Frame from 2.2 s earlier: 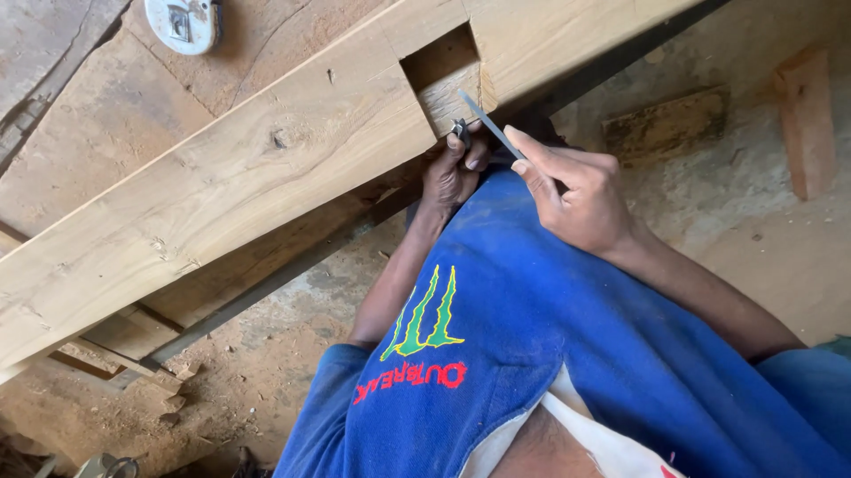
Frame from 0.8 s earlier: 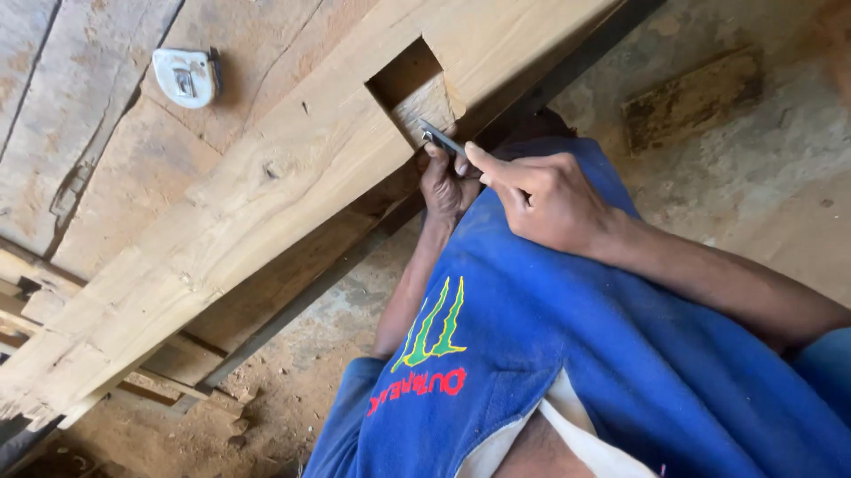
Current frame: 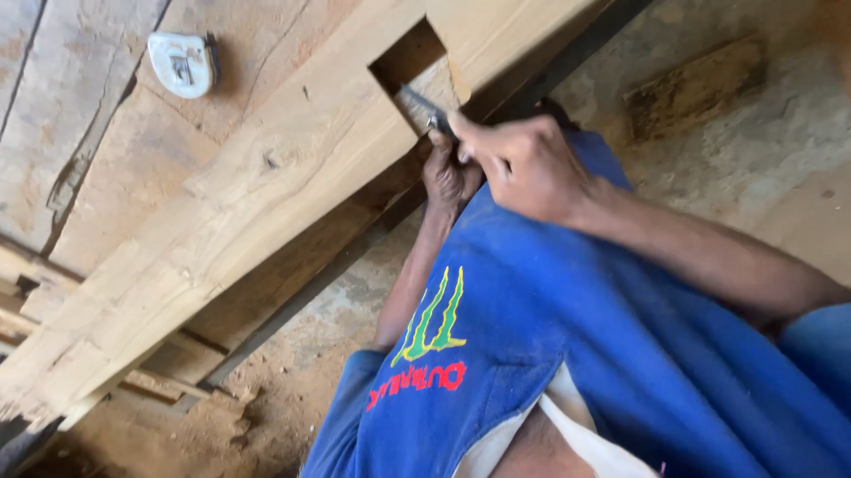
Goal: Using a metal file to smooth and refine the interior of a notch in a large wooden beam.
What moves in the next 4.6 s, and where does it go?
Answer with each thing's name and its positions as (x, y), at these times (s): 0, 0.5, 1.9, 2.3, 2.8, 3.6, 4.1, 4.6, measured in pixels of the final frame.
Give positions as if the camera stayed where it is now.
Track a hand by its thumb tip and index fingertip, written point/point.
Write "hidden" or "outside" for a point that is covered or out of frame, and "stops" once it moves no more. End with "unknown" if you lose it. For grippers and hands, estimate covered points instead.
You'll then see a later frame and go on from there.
slim metal file: (436, 113) (569, 72) (432, 38) (443, 8) (439, 9) (433, 90) (388, 139) (382, 147)
small dark metal drill bit: (439, 126) (460, 143) (350, 253) (346, 244) (341, 238) (408, 138) (410, 125) (419, 128)
left hand: (435, 137)/(460, 135) (452, 149)/(479, 134) (352, 265)/(356, 240) (343, 255)/(358, 231) (337, 249)/(357, 227) (402, 152)/(431, 142) (402, 140)/(441, 118) (410, 141)/(449, 118)
right hand: (482, 152)/(457, 112) (583, 117)/(576, 79) (450, 59)/(431, 36) (467, 28)/(450, 8) (463, 27)/(446, 8) (457, 117)/(441, 86) (413, 165)/(395, 138) (405, 173)/(388, 147)

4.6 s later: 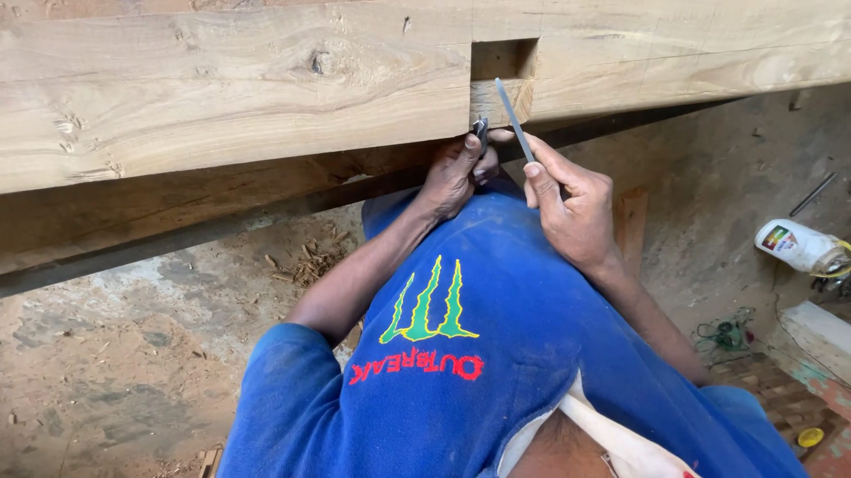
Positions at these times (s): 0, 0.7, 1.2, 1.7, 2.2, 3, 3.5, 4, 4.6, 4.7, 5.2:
slim metal file: (516, 125) (502, 120) (494, 107) (492, 85) (502, 80) (506, 82) (515, 84) (515, 95) (523, 79) (524, 72) (516, 64)
small dark metal drill bit: (480, 130) (480, 129) (484, 124) (483, 120) (482, 127) (478, 126) (477, 126) (467, 121) (479, 119) (475, 114) (474, 111)
left hand: (470, 137)/(508, 139) (470, 132)/(502, 133) (477, 125)/(483, 154) (480, 122)/(494, 145) (472, 121)/(485, 149) (463, 122)/(479, 150) (467, 118)/(481, 152) stops
right hand: (527, 162)/(522, 128) (514, 157)/(512, 120) (502, 147)/(503, 108) (507, 126)/(506, 92) (519, 119)/(519, 82) (524, 122)/(523, 83) (532, 128)/(537, 83) (532, 138)/(533, 93) (541, 120)/(540, 79) (536, 123)/(540, 78) (528, 114)/(534, 68)

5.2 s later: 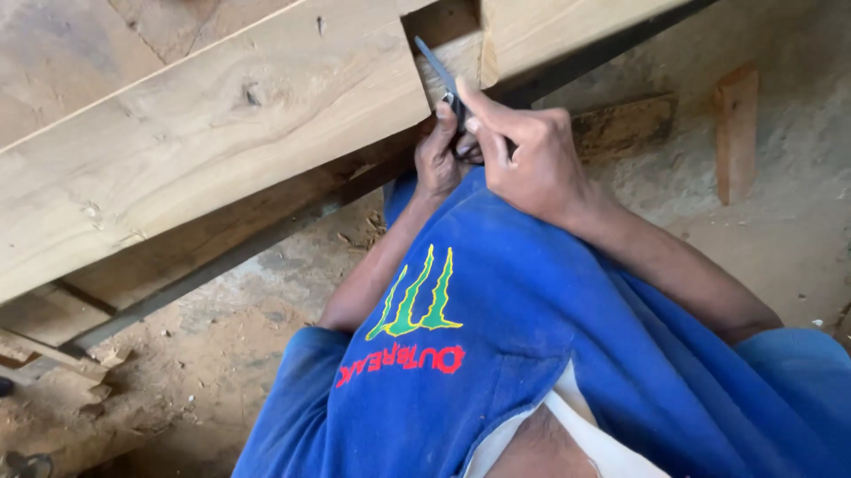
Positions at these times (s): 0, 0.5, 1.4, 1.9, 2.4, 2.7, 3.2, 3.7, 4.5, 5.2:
slim metal file: (445, 77) (461, 94) (498, 105) (471, 117) (454, 95) (468, 115) (458, 87) (452, 83) (459, 92) (472, 117)
right hand: (479, 124)/(466, 76) (493, 133)/(480, 90) (521, 148)/(516, 104) (500, 163)/(489, 117) (486, 145)/(475, 97) (498, 161)/(489, 114) (490, 135)/(481, 86) (482, 128)/(472, 79) (491, 132)/(479, 87) (496, 155)/(490, 113)

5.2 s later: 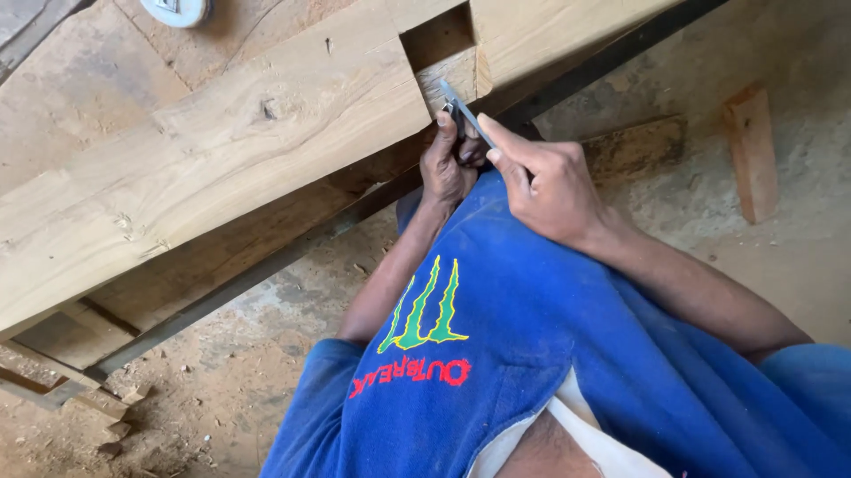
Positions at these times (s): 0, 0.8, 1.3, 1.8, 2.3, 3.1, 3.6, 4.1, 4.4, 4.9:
slim metal file: (471, 118) (442, 85) (479, 67) (487, 113) (454, 133) (443, 109) (422, 82) (470, 99) (437, 94) (428, 98)
left hand: (435, 114)/(471, 134) (443, 116)/(473, 133) (438, 113)/(474, 125) (436, 123)/(474, 119) (429, 125)/(472, 118) (437, 108)/(468, 125) (434, 107)/(465, 122) (432, 109)/(467, 122) (432, 107)/(466, 120) (431, 107)/(461, 116)
right hand: (495, 153)/(487, 114) (471, 125)/(457, 83) (501, 108)/(493, 69) (503, 150)/(500, 111) (481, 161)/(469, 123) (466, 139)/(454, 100) (454, 115)/(441, 77) (495, 142)/(488, 101) (466, 127)/(454, 91) (459, 137)/(443, 100)

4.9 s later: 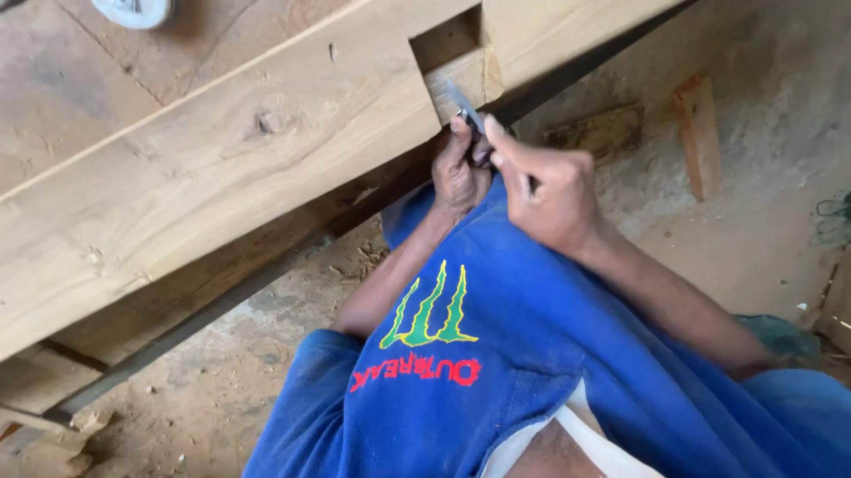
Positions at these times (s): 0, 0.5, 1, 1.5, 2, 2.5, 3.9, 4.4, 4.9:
slim metal file: (473, 114) (481, 129) (471, 115) (466, 88) (474, 89) (478, 116) (483, 105) (490, 135) (467, 113)
small dark metal drill bit: (467, 121) (464, 123) (461, 118) (467, 107) (476, 108) (464, 107) (471, 102) (461, 112) (457, 111)
right hand: (503, 157)/(492, 118) (508, 162)/(495, 120) (495, 144)/(487, 103) (510, 134)/(498, 88) (503, 139)/(492, 99) (505, 162)/(498, 118) (511, 150)/(500, 114) (509, 164)/(499, 121) (498, 144)/(490, 100)

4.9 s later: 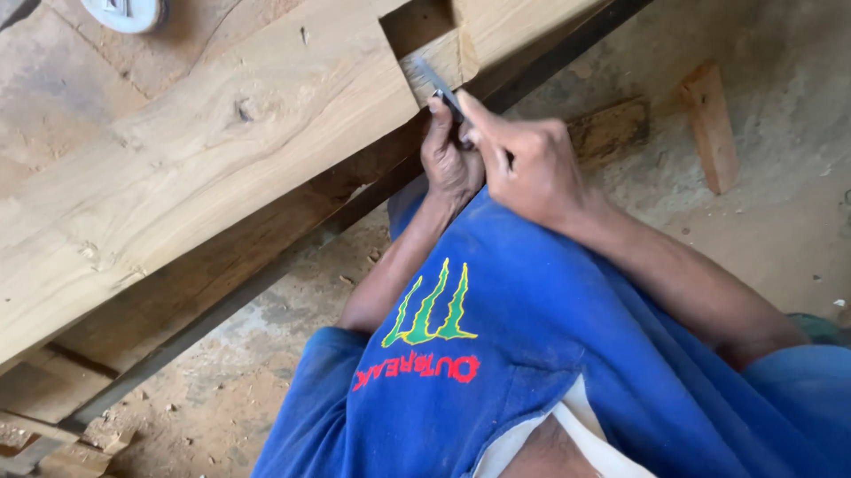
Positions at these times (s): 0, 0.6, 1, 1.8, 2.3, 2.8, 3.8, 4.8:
slim metal file: (448, 96) (457, 112) (448, 82) (449, 106) outside (604, 75) outside (501, 75)
small dark metal drill bit: (443, 100) (441, 101) (452, 91) (444, 95) (412, 106) (478, 84) (530, 44) (512, 67)
left hand: (432, 99)/(469, 112) (433, 100)/(467, 108) (430, 96)/(466, 105) (432, 91)/(464, 99) (404, 110)/(439, 110) (466, 76)/(503, 90) (520, 49)/(563, 40) (499, 68)/(530, 65)
right hand: (482, 125)/(469, 80) (487, 138)/(472, 93) (481, 132)/(464, 86) (486, 146)/(464, 107) (570, 28)/outside (608, 119)/(605, 83) (617, 40)/outside (527, 112)/(515, 75)

